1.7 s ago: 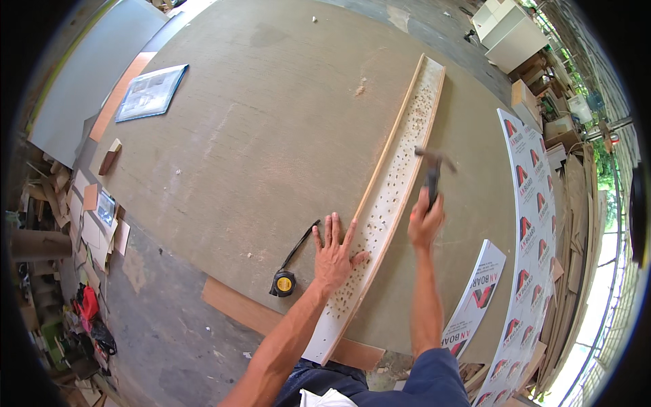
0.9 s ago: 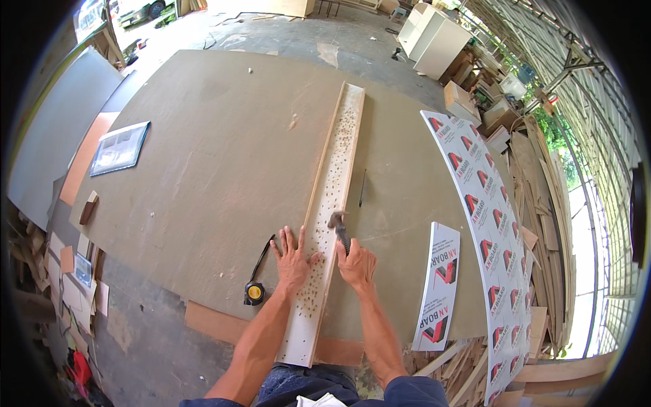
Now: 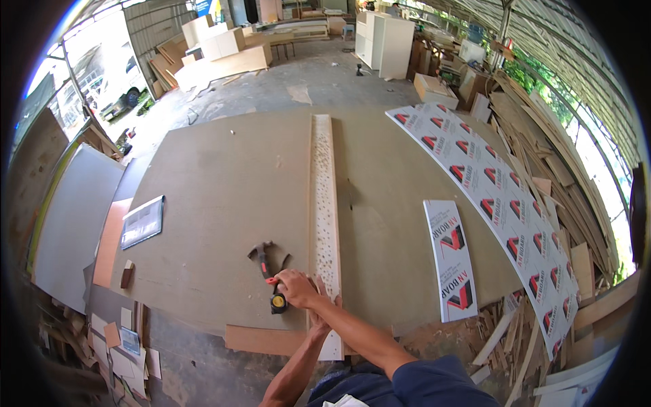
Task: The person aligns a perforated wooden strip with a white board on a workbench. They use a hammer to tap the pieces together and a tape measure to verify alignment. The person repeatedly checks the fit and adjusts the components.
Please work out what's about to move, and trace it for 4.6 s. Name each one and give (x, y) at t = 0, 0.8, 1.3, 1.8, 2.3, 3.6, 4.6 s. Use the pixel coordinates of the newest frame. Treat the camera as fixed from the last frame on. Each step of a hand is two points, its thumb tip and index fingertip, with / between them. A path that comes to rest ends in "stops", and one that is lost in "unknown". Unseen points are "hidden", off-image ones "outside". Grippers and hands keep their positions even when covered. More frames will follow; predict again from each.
small white board with ANBOARD logos: (452, 259) (437, 259) (469, 245) (462, 243) (456, 246) (367, 334) (356, 293)
left hand: (341, 299)/(318, 279) (418, 322)/(417, 318) (432, 304)/(426, 296) (420, 302)/(415, 299) (425, 301)/(422, 296) (348, 406)/(344, 399) (355, 366)/(353, 369)
right hand: (281, 286)/(279, 277) (504, 306)/(502, 308) (506, 290)/(508, 292) (504, 290)/(504, 292) (491, 303)/(488, 305) (378, 317)/(377, 319) (363, 285)/(368, 279)

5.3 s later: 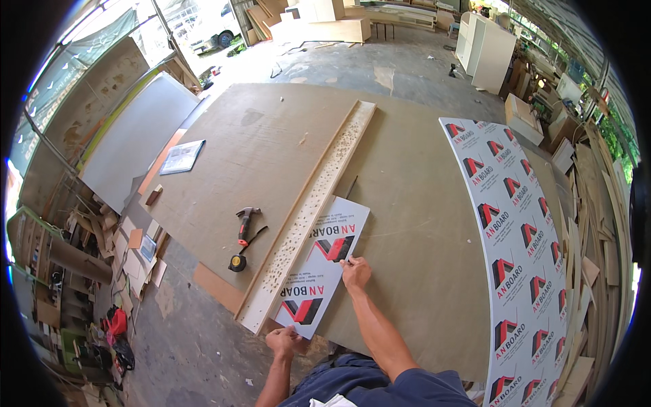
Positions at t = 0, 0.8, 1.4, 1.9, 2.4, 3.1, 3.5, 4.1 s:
small white board with ANBOARD logos: (324, 265) (339, 236) (341, 229) (344, 225) (357, 195) (368, 168) (369, 164) (379, 162)
left hand: (290, 325)/(291, 330) (308, 292)/(308, 296) (312, 285)/(308, 288) (296, 279)/(308, 260) (311, 246)/(320, 228) (325, 213)/(335, 196) (327, 208)/(337, 191) (330, 200)/(340, 183)
right hand: (341, 261)/(350, 259) (357, 228)/(366, 227) (320, 297)/(335, 277) (329, 290)/(336, 273) (347, 254)/(353, 238) (362, 220)/(367, 206) (364, 214)/(369, 201) (369, 207)/(375, 194)

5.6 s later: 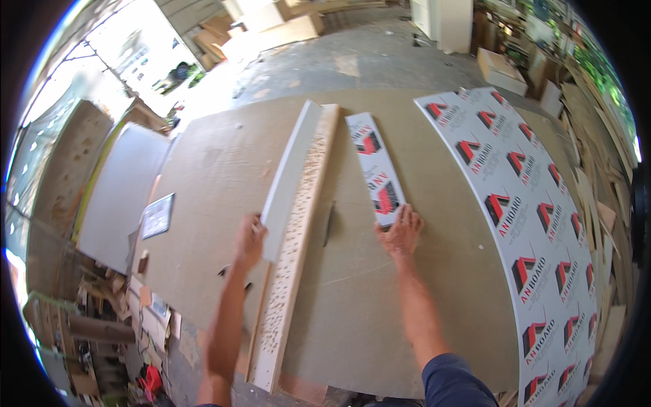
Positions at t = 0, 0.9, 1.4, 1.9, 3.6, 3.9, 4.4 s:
small white board with ANBOARD logos: (376, 169) (411, 251) (373, 310) (328, 326) (317, 322) stops
narrow white board strip: (290, 178) (299, 313) (297, 304) stops
left hand: (262, 228)/(260, 222) (283, 372)/(279, 364) (287, 360)/(282, 353) (291, 361)/(284, 350) (286, 376)/(292, 366) stops
right hand: (379, 225)/(406, 205) (395, 304)/(438, 283) (341, 358)/(376, 344) (300, 378)/(343, 362) (316, 384)/(325, 350) stops

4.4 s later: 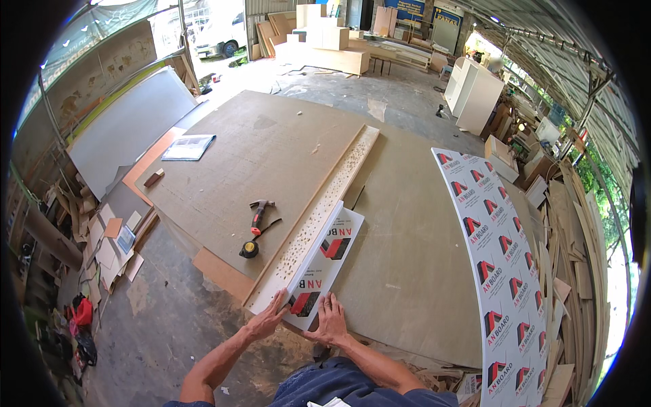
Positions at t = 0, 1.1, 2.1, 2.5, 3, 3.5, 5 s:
left hand: (273, 319)/(288, 307) (273, 320)/(287, 306) (273, 320)/(287, 306) (273, 320)/(287, 306) (273, 321)/(287, 305) (273, 321)/(287, 306) (286, 307)/(283, 289)

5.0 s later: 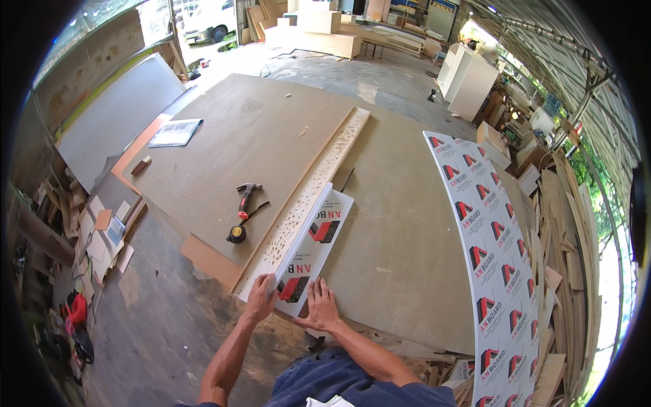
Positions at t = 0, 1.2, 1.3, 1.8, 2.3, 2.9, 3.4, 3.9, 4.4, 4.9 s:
narrow white board strip: (302, 237) (302, 238) (303, 237) (299, 236) (293, 233) (292, 232) (296, 234) (296, 234) (280, 233) (276, 233)
left hand: (275, 293)/(273, 275) (279, 292)/(274, 277) (279, 291)/(273, 277) (272, 289)/(268, 275) (262, 290)/(257, 280) (258, 290)/(254, 280) (265, 289)/(259, 278) (267, 292)/(261, 278) (244, 293)/(244, 277) (236, 299)/(237, 281)
right hand: (294, 318)/(315, 281) (295, 318)/(315, 282) (294, 319)/(315, 281) (302, 323)/(311, 285) (377, 324)/(380, 313) (393, 329)/(401, 320) (383, 321)/(390, 315) (439, 361)/(434, 361) (457, 366)/(459, 368) (453, 364)/(455, 368)

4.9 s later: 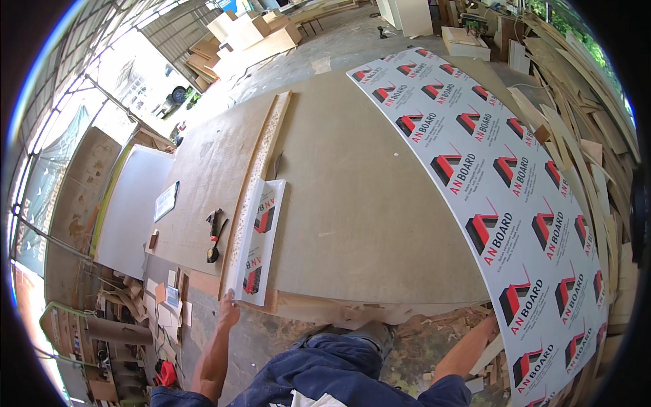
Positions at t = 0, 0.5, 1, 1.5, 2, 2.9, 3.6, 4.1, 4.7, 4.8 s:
narrow white board strip: (247, 239) (244, 245) (255, 232) (260, 233) (260, 232) (257, 234) (255, 235) (254, 235) (259, 235) (260, 236)
left hand: (235, 305)/(232, 290) (235, 304)/(232, 300) (252, 275)/(246, 264) (262, 273)/(255, 258) (260, 275)/(256, 259) (257, 270)/(255, 259) (248, 266)/(251, 258) (254, 274)/(250, 260) (258, 274)/(254, 260) (259, 274)/(255, 259)
right hand: (500, 305)/(506, 307) (491, 299)/(491, 298) (325, 306)/(328, 304) (282, 266)/(291, 255) (281, 267)/(292, 257) (280, 270)/(293, 255) (275, 270)/(287, 255) (272, 271)/(286, 254) (277, 271)/(291, 255) (278, 271)/(291, 255)

